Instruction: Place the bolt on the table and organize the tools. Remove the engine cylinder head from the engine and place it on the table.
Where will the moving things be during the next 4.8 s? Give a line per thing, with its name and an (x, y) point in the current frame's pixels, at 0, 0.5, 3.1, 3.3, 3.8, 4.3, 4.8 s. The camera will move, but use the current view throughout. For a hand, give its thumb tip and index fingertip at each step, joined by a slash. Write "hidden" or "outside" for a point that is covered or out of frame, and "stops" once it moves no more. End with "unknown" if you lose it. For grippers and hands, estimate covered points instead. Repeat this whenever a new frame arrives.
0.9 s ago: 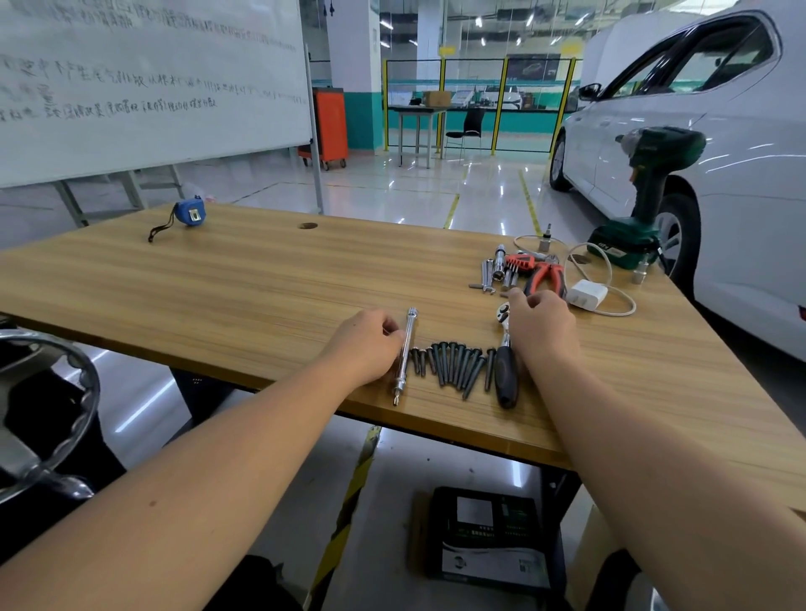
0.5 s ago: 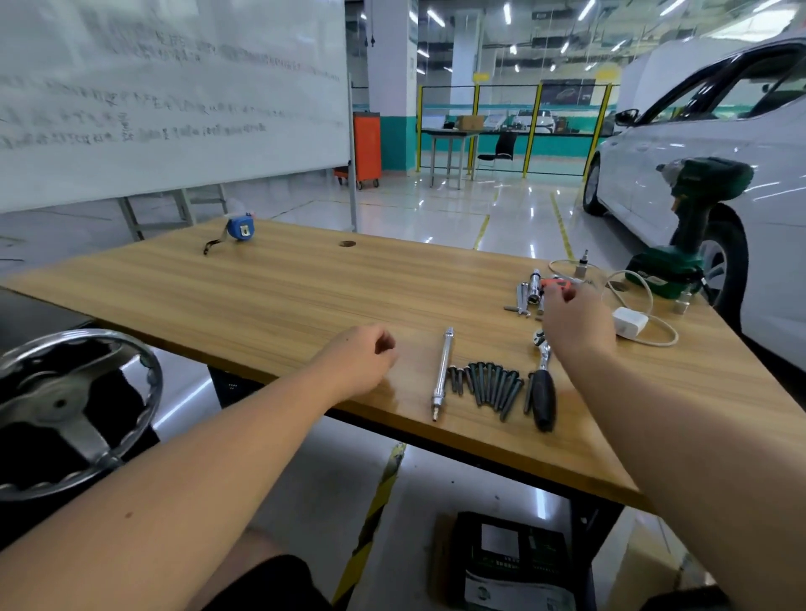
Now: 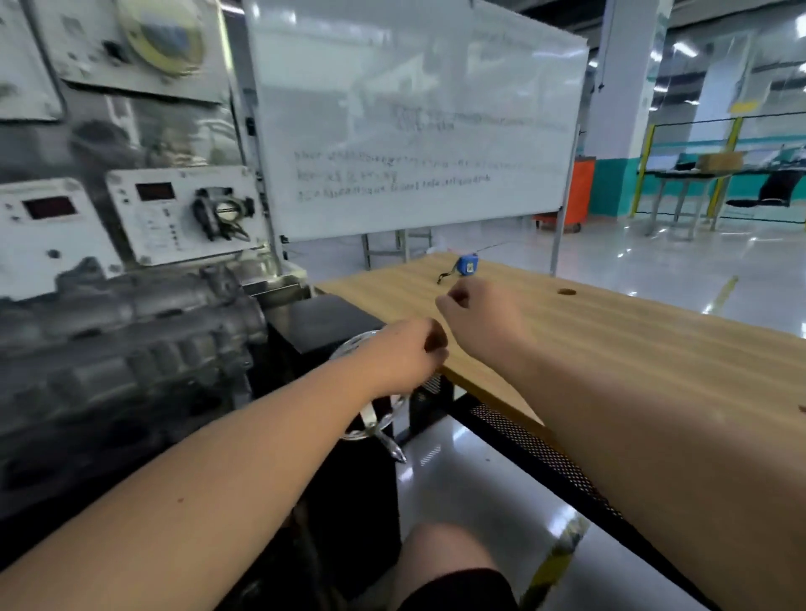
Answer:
grey metal engine cylinder head: (107, 353) (107, 353) (347, 348) (437, 367) (495, 392) (497, 393) (515, 379)
left hand: (446, 349)/(444, 348) (138, 365)/(142, 366) (81, 331)/(116, 319) (260, 353)/(291, 346) (377, 374)/(397, 375) (392, 371)/(409, 372) (416, 362)/(418, 359)
right hand: (441, 295)/(443, 305) (158, 310)/(174, 310) (496, 265)/(501, 274) (557, 280)/(561, 290) (589, 318)/(589, 327) (589, 326)/(596, 337) (577, 339)/(598, 338)

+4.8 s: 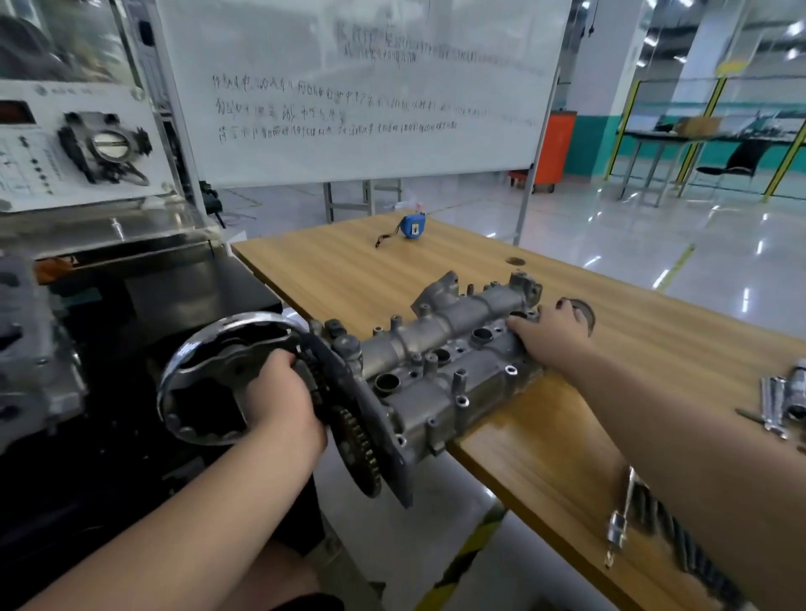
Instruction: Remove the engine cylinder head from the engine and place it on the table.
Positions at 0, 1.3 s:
grey metal engine cylinder head: (438, 365) (476, 343)
left hand: (300, 354)/(311, 346) (347, 322)/(345, 352)
right hand: (511, 321)/(536, 319) (547, 299)/(561, 297)

